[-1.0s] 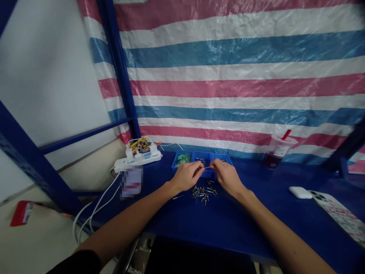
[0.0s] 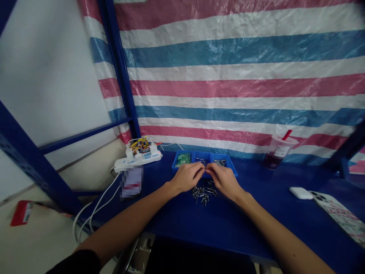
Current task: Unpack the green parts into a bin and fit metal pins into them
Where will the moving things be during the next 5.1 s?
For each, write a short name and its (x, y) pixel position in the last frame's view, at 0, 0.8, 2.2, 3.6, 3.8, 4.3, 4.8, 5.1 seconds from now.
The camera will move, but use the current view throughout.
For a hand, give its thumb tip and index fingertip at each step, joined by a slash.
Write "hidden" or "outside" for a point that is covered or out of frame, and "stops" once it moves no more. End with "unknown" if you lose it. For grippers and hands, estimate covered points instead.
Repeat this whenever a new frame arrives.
left hand: (204, 170)/(204, 172) (202, 167)/(202, 169) (207, 186)/(207, 183) (204, 184)/(204, 184) (204, 184)/(204, 183) (205, 186)/(206, 185) (203, 186)/(205, 187) (204, 180)/(204, 180)
right hand: (208, 171)/(206, 171) (215, 164)/(212, 166) (221, 159)/(219, 159) (210, 170)/(211, 172) stops

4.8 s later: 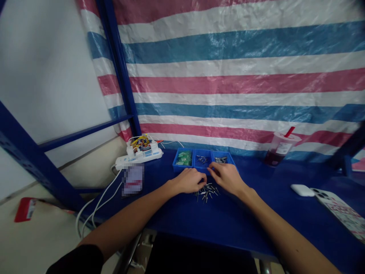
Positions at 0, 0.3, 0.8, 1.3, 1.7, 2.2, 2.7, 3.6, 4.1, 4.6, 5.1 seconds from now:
small metal pin: hidden hidden (204, 165) (206, 167) (206, 170) (205, 167) (206, 169) (208, 166) (207, 171) (204, 177) (204, 174)
left hand: (204, 183)/(205, 184) (205, 178)/(205, 177) (202, 166)/(202, 165) (204, 169)/(205, 167) (204, 171)/(205, 169) (203, 169)/(204, 168) (205, 170)/(206, 169) (205, 170)/(205, 169) (204, 172)/(206, 172) (199, 175)/(203, 177) (199, 176)/(202, 177)
right hand: (210, 169)/(211, 172) (209, 169)/(210, 172) (210, 168)/(208, 167) (210, 170)/(207, 170) (209, 171)/(207, 172) (211, 168)/(209, 169) (208, 172)/(206, 172) (210, 170)/(208, 171) (212, 173)/(207, 172) (210, 174)/(207, 178) (211, 171)/(205, 174)

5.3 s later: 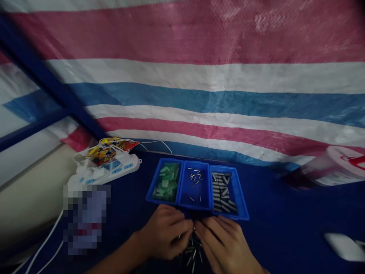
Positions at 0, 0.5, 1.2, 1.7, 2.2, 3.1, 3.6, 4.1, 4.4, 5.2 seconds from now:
left hand: (187, 227)/(192, 231) (192, 236)/(191, 238) (191, 227)/(192, 227) (190, 235)/(192, 234) (196, 228)/(198, 225) (199, 227)/(198, 222) (196, 226)/(196, 223) (195, 226)/(197, 223) (196, 230)/(198, 225) (202, 238)/(204, 232)
right hand: (206, 237)/(193, 228) (203, 236)/(194, 228) (200, 231)/(195, 226) (207, 232)/(198, 228) (214, 216)/(210, 205) (206, 224)/(208, 228) (203, 230)/(200, 221) (203, 230)/(198, 220) (204, 227)/(198, 221) (221, 209)/(218, 193)

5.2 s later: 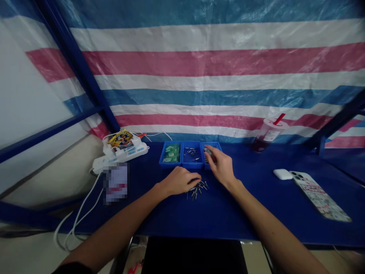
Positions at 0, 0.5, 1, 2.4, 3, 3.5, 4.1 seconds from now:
left hand: (199, 180)/(200, 179) (201, 179)/(203, 178) (196, 182)/(197, 182) (194, 168)/(194, 168) stops
right hand: (207, 154)/(205, 147) (203, 161)/(199, 159) (203, 162)/(199, 160) (199, 167)/(194, 167) (201, 164)/(198, 165) (199, 165)/(197, 167) (198, 167)/(196, 167)

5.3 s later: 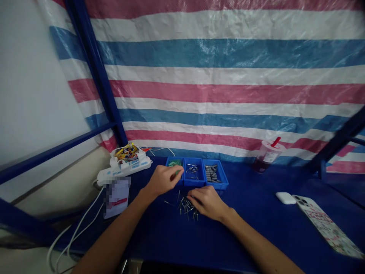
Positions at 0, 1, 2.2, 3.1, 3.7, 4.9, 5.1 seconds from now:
left hand: (182, 171)/(182, 172) (186, 186)/(186, 186) (195, 183)/(197, 182) (194, 185)/(194, 186) stops
right hand: (190, 197)/(189, 198) (195, 189)/(192, 188) (201, 183)/(197, 182) (199, 186)/(197, 187) stops

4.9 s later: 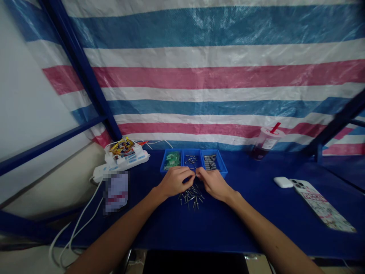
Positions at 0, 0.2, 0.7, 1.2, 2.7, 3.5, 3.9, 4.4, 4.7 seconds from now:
right hand: (201, 176)/(197, 176) (200, 176)/(197, 177) (200, 175)/(199, 179) (200, 173)/(200, 178) (201, 173)/(199, 177) (199, 173)/(197, 176) (210, 161)/(205, 159) (200, 183)/(195, 186) (199, 188)/(194, 188)

